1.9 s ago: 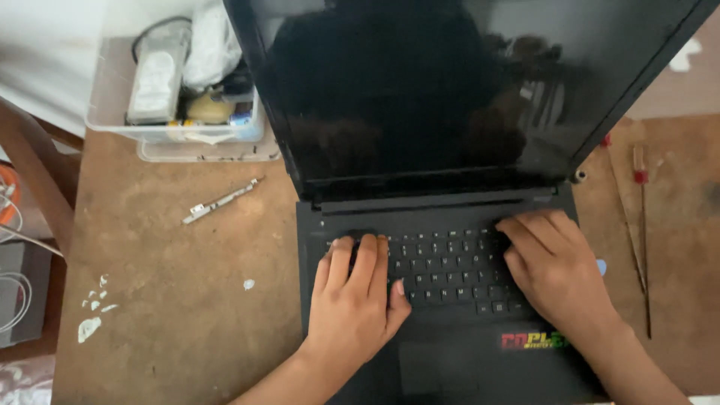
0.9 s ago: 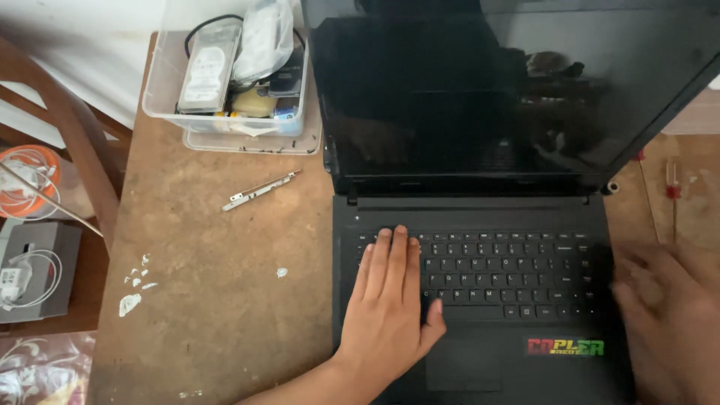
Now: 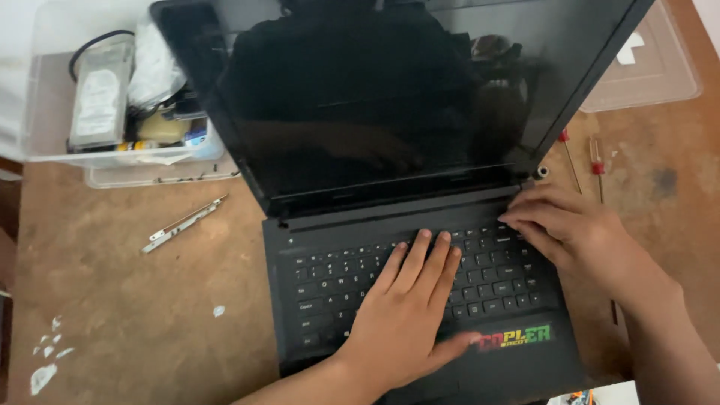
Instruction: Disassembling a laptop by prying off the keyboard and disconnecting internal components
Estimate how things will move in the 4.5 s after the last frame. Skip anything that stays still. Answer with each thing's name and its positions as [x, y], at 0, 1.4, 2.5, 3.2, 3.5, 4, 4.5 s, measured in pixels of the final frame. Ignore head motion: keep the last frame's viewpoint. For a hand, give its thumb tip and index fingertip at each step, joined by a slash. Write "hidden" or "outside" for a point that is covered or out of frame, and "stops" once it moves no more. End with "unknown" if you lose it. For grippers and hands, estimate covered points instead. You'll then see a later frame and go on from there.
blue plastic pry pick: [503, 223] [500, 219] [487, 218] [519, 214] [520, 219] [523, 210] [531, 205]
left hand: [482, 339]/[456, 252] [489, 348]/[456, 251] [490, 341]/[455, 247] [496, 263]/[445, 223] [499, 270]/[442, 233] [495, 275]/[437, 233] [502, 269]/[459, 223]
right hand: [517, 229]/[506, 221] [514, 231]/[510, 223] [507, 229]/[492, 218] [532, 223]/[517, 209] [527, 226]/[519, 216] [529, 213]/[519, 205] [536, 207]/[527, 200]

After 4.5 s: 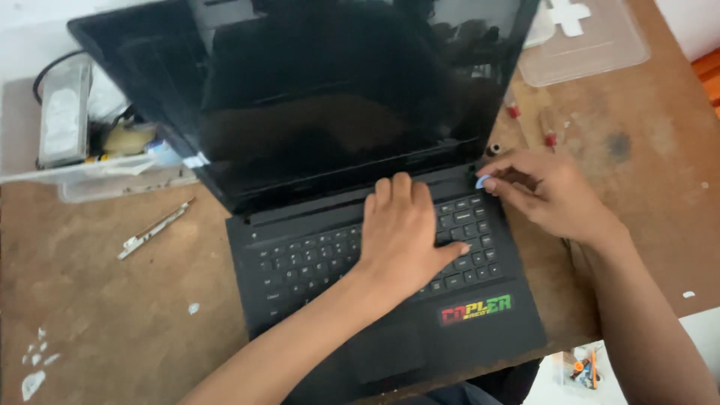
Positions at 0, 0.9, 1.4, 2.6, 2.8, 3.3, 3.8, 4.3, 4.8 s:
blue plastic pry pick: [481, 182] hidden hidden hidden [363, 221] [357, 224] hidden hidden hidden
left hand: [464, 247]/[419, 206] [461, 237]/[435, 207] [468, 231]/[432, 203] [343, 285]/[290, 240] [337, 284]/[276, 247] [329, 282]/[276, 249] [314, 281]/[273, 243] [312, 278]/[280, 238] [277, 279]/[257, 242]
right hand: [489, 184]/[480, 178] [488, 223]/[491, 214] [509, 272]/[506, 266] [362, 227]/[357, 222] [369, 225]/[363, 218] [371, 230]/[356, 219] [318, 237]/[308, 231] [318, 233]/[303, 236] [279, 243]/[272, 246]

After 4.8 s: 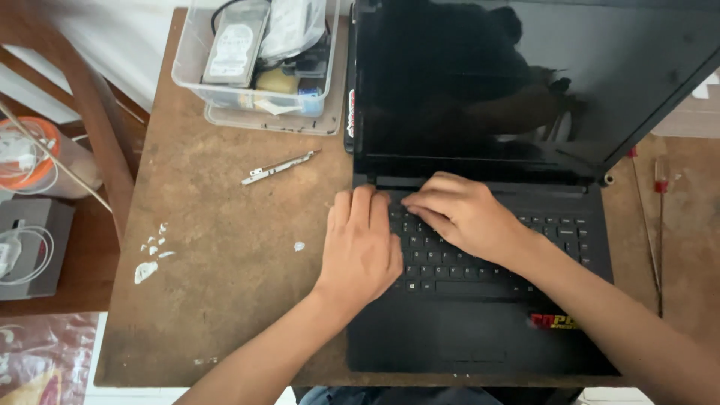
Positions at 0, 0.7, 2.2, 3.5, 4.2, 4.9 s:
blue plastic pry pick: hidden hidden [409, 199] [463, 197] [536, 192] [529, 184]
left hand: [390, 239]/[384, 200] [356, 237]/[367, 216] [358, 233]/[370, 213] [438, 230]/[410, 202] [459, 234]/[411, 209] [457, 226]/[408, 203]
right hand: [412, 205]/[405, 206] [388, 206]/[387, 209] [411, 204]/[402, 194] [461, 204]/[463, 197] [530, 201]/[534, 194] [526, 194]/[529, 184]

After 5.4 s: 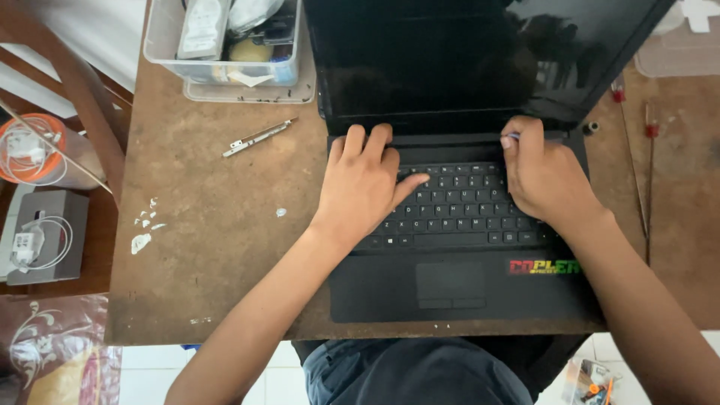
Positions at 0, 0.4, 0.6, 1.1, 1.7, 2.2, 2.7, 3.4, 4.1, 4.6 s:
blue plastic pry pick: [513, 136] [585, 141] [583, 135] [602, 131] [616, 143] [614, 143] [612, 146] [610, 147] [373, 151] [383, 136]
left hand: [426, 178]/[384, 164] [484, 211]/[435, 168] [500, 217]/[467, 158] [501, 211]/[470, 165] [501, 207]/[468, 170] [501, 201]/[468, 166] [424, 208]/[380, 171] [409, 193]/[368, 182] [359, 210]/[336, 152] [352, 263]/[336, 184]
right hand: [509, 144]/[513, 133] [579, 141]/[579, 137] [575, 136]/[576, 132] [596, 128]/[589, 125] [607, 137]/[607, 131] [606, 133]/[608, 129] [606, 144]/[611, 140] [600, 144]/[612, 145] [373, 156]/[379, 152] [379, 141]/[384, 135]

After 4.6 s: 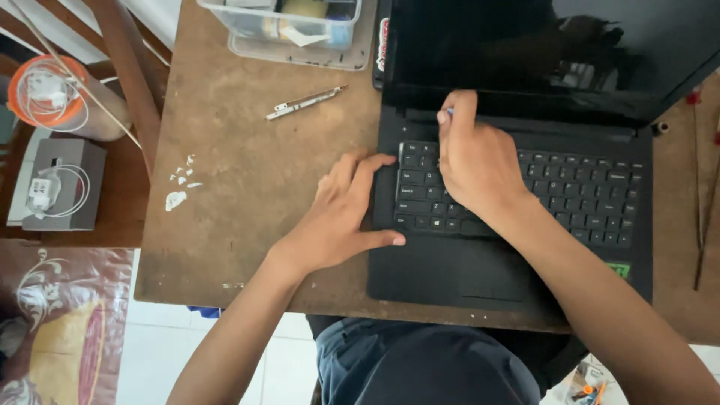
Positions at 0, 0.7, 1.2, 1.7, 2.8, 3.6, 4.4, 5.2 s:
blue plastic pry pick: [449, 111] [446, 108] [448, 128] hidden [700, 212] [697, 215] [704, 216] [585, 238]
left hand: [401, 242]/[394, 158] [404, 206]/[395, 182] [407, 189]/[394, 187] [417, 237]/[398, 180] [412, 214]/[394, 189] [413, 200]/[399, 173] [556, 201]/[531, 152] [549, 192]/[531, 138]
right hand: [445, 117]/[448, 111] [442, 115]/[447, 109] [450, 132]/[449, 128] [518, 151]/[507, 144] [612, 222]/[687, 208] [612, 210]/[685, 208] [614, 230]/[695, 211] [594, 247]/[596, 238]

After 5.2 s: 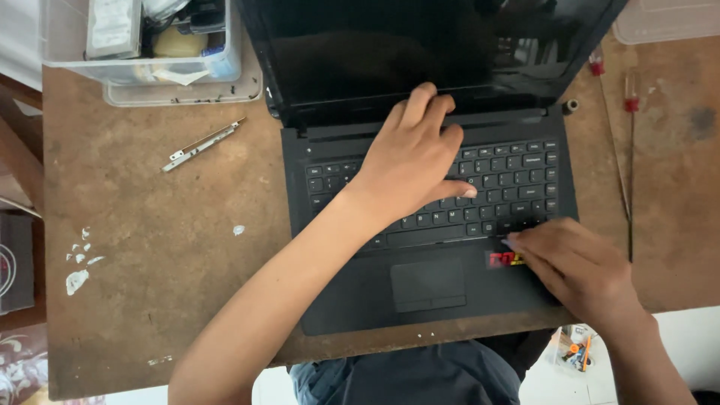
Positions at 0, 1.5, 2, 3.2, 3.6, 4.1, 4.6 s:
blue plastic pry pick: [507, 242] [366, 252] [323, 259] [547, 191] [552, 149] [563, 101] [592, 139]
black laptop keyboard: [434, 197] [440, 187] [443, 192] [435, 201] [436, 198] [441, 175] [433, 168]
left hand: [471, 196]/[442, 143] [479, 180]/[449, 135] [476, 186]/[454, 133] [387, 274]/[384, 163] [386, 254]/[375, 153] [374, 244]/[367, 134] [374, 224]/[366, 150]
right hand: [518, 250]/[517, 241] [375, 254]/[363, 251] [326, 259]/[318, 261] [504, 238]/[545, 192] [506, 201]/[544, 151] [505, 135]/[535, 105] [526, 173]/[574, 129]

